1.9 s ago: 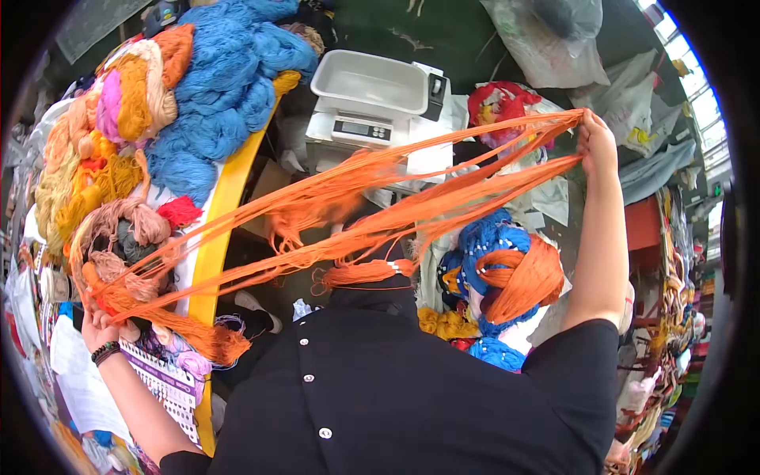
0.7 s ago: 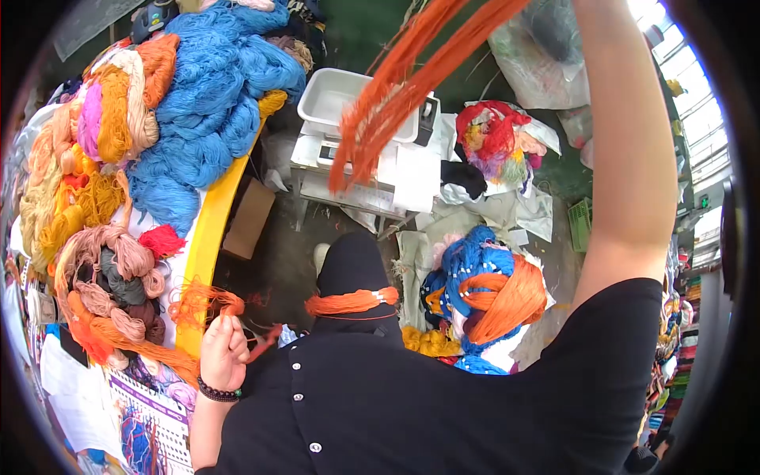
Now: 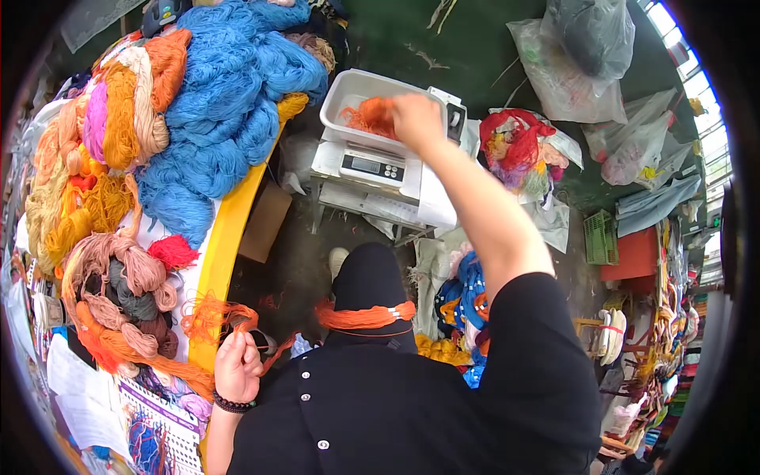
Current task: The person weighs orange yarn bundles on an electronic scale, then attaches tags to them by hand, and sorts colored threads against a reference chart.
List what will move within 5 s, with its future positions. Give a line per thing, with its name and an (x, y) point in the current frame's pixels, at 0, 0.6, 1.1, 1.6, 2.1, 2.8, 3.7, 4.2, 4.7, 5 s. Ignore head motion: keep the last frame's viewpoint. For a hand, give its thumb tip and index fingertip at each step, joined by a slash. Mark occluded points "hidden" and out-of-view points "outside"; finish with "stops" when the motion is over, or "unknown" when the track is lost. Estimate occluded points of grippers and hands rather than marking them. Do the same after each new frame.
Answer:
orange yarn bundle: (373, 116) (385, 124) (378, 121) (332, 182) (259, 333) (274, 358) (294, 359) (456, 338) (572, 299) (604, 284)
loose orange yarn strands: (229, 318) (235, 315) (230, 315) (213, 326) (208, 351) (214, 363) (248, 360) (224, 357) (205, 354) (198, 352)
right hand: (394, 112)/(394, 110) (408, 163)/(415, 140) (384, 156)/(395, 129) (300, 234)/(290, 240) (263, 357)/(249, 352) (279, 366)/(265, 358) (280, 357)/(268, 353) unknown

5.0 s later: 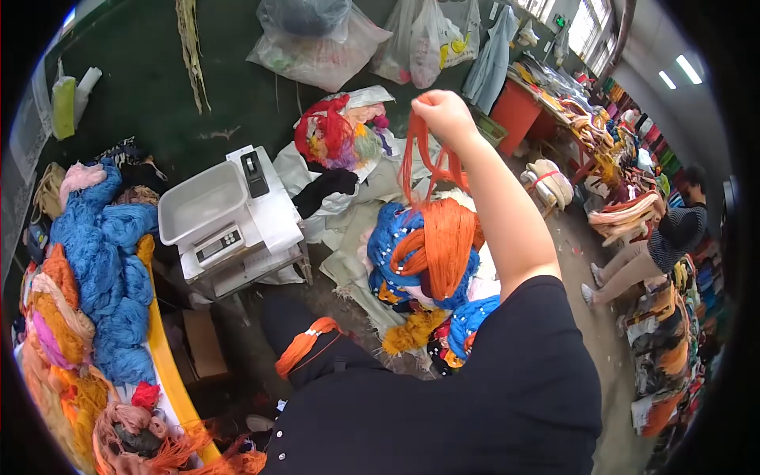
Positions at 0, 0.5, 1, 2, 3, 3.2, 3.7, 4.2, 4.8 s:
orange yarn bundle: (418, 160) (302, 134) (163, 112) (200, 213) stops
loose orange yarn strands: (190, 445) (213, 403) (224, 395) (191, 384) (194, 389) (192, 389) (196, 395) (188, 393) (248, 404)
left hand: (113, 469)/(107, 450) (205, 403)/(212, 406) (209, 413)/(216, 415) (196, 381)/(198, 369) (204, 385)/(201, 369) (205, 385)/(200, 368) (204, 385)/(206, 372) (188, 390)/(194, 383) (231, 436)/(228, 429)
right hand: (414, 104)/(418, 109) outside/(290, 13) outside/(132, 4) (187, 333)/(192, 333) (200, 376)/(205, 385) (198, 373)/(204, 383) (203, 382)/(209, 389) (193, 364)/(196, 368) outside

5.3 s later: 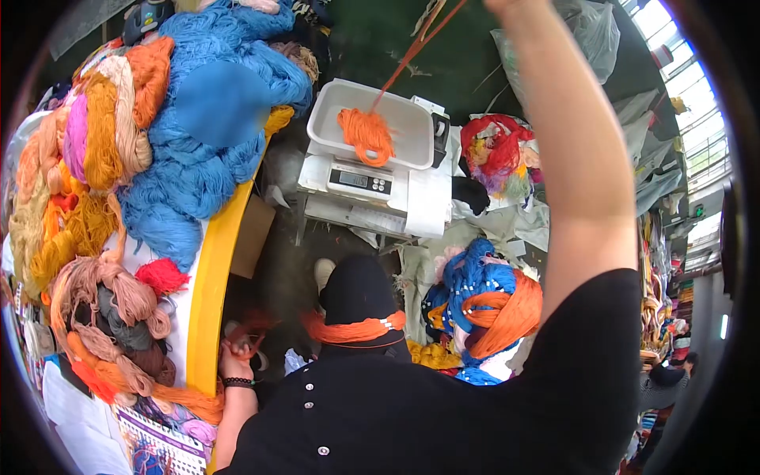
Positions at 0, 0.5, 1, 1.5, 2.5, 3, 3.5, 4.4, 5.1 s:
orange yarn bundle: (366, 134) (366, 134) (366, 134) (366, 134) (366, 134) (357, 179) (311, 331) (249, 384) (240, 415)
loose orange yarn strands: (246, 332) (254, 333) (258, 332) (255, 340) (259, 336) (266, 338) hidden hidden hidden
small white tag: hidden hidden hidden hidden (414, 145) (306, 218) (263, 383) (293, 405) (289, 417)
left hand: (221, 339)/(227, 343) (226, 341)/(230, 345) (227, 343)/(232, 346) (224, 352)/(229, 353) (228, 349)/(231, 352) (228, 341)/(249, 331) (294, 376)/(317, 386) (289, 416)/(296, 410) (287, 425)/(288, 423)
right hand: outside (385, 163)/(383, 159) (426, 175)/(426, 171) (424, 169)/(422, 169) (402, 179)/(417, 150) (338, 271)/(315, 216) (329, 408)/(278, 388) (303, 422)/(283, 405) (301, 423)/(295, 415)

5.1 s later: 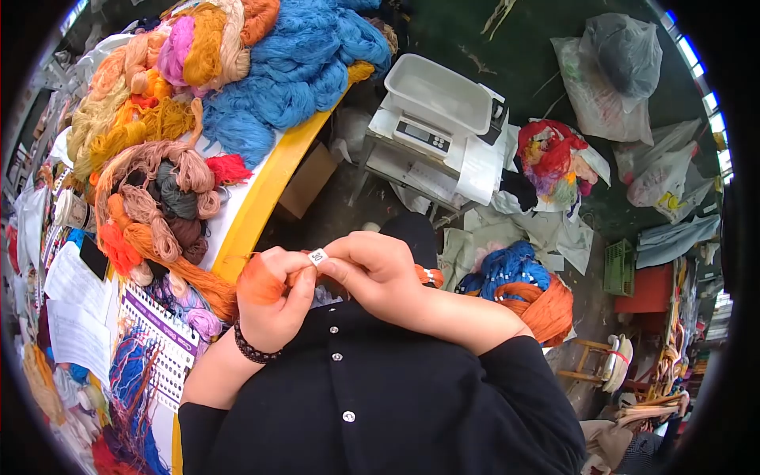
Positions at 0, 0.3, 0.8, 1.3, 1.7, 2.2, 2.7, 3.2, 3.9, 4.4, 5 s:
orange yarn bundle: (259, 283) (300, 264) (291, 255) (297, 257) (396, 243) (388, 271) (473, 322) (610, 420) (523, 434) hidden hidden
loose orange yarn strands: hidden hidden hidden hidden (294, 276) (295, 277) (325, 274) (323, 263) (329, 284) (246, 297) (203, 351)
orange yarn bundle with white tags: (430, 277) (430, 277) (430, 277) (430, 277) (430, 277) (408, 274) (479, 331) (600, 428) (519, 436) hidden hidden
small white tag: (317, 256) (323, 263) (330, 250) (340, 252) (374, 241) (426, 269) hidden hidden hidden hidden hidden
left hand: (311, 269)/(313, 265) (315, 266)/(323, 282) (319, 252)/(327, 267) (326, 259)/(329, 261) (294, 241)/(304, 240) (303, 258)/(309, 259) (297, 228)/(304, 231) (297, 208)/(306, 211) (308, 231)/(322, 228) (278, 307)/(289, 264) (168, 365)/(181, 341)
right hand: (327, 267)/(325, 256) (335, 266)/(332, 261) (338, 252)/(338, 245) (343, 254)/(343, 256) (497, 215)/(491, 210) (443, 282)/(450, 257) (505, 352)/(507, 342) (635, 423)/(642, 417) (475, 359)/(481, 352) (267, 304)/(265, 306) (207, 245)/(211, 256)

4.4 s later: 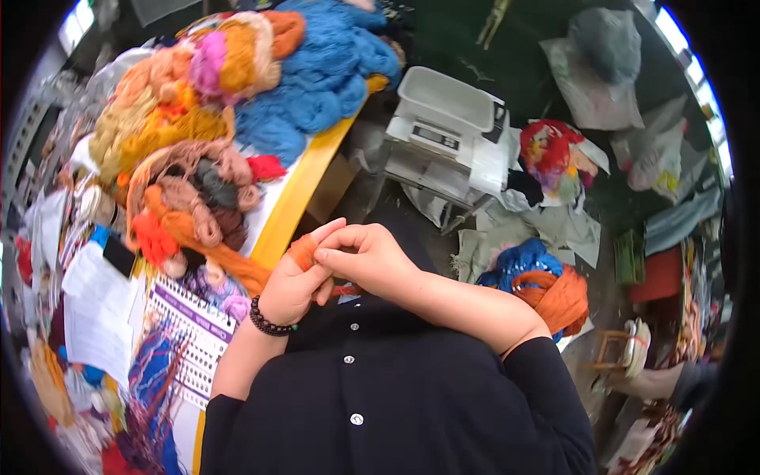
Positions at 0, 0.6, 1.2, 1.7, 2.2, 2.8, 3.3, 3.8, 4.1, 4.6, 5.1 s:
loose orange yarn strands: (304, 252) (253, 313) outside (182, 424) (176, 412) (174, 438) (176, 459) (186, 461) (219, 472) (176, 407) (174, 410)
left hand: (335, 258)/(342, 224) (212, 331)/(228, 306) unknown
right hand: (326, 255)/(321, 260) (278, 195)/(281, 205) (128, 258)/(126, 256) (179, 395)/(189, 395) (179, 397)/(187, 392) (180, 392)/(180, 389) (170, 426)/(170, 424) (123, 409)/(126, 414) (90, 198)/(90, 190) (179, 378)/(190, 379) (179, 381)/(184, 378)

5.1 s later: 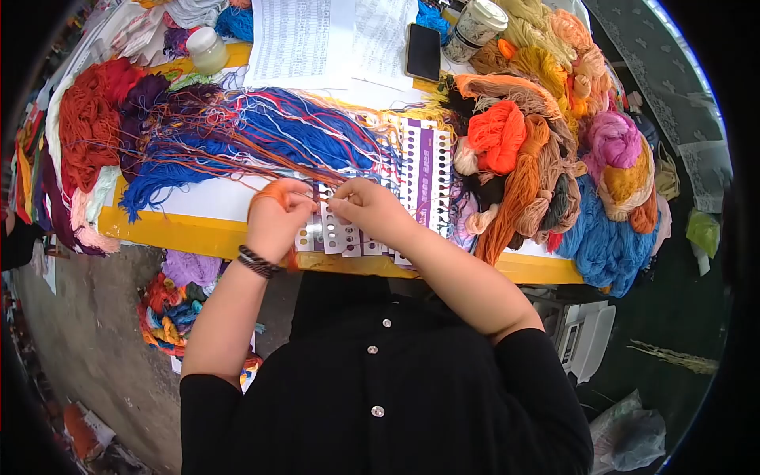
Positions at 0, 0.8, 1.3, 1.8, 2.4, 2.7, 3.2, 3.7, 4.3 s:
loose orange yarn strands: (275, 194) (165, 225) (273, 254) (217, 270) (302, 208) (313, 202) (313, 199) (168, 231) (301, 255)
left hand: (311, 204)/(308, 190) (117, 179)/(122, 159) (310, 260)/(313, 213) (133, 257)/(137, 238) (324, 201)/(332, 202) (349, 212)/(343, 200) (352, 210)/(351, 186) (113, 182)/(118, 151) (338, 259)/(340, 214)
right hand: (337, 203)/(339, 206) (337, 209)/(338, 198) (297, 257)/(293, 258) (614, 199)/(616, 203) (361, 213)/(360, 225) (357, 209)/(360, 222) (371, 206)/(365, 200) (364, 215)/(362, 207) (323, 258)/(319, 257)

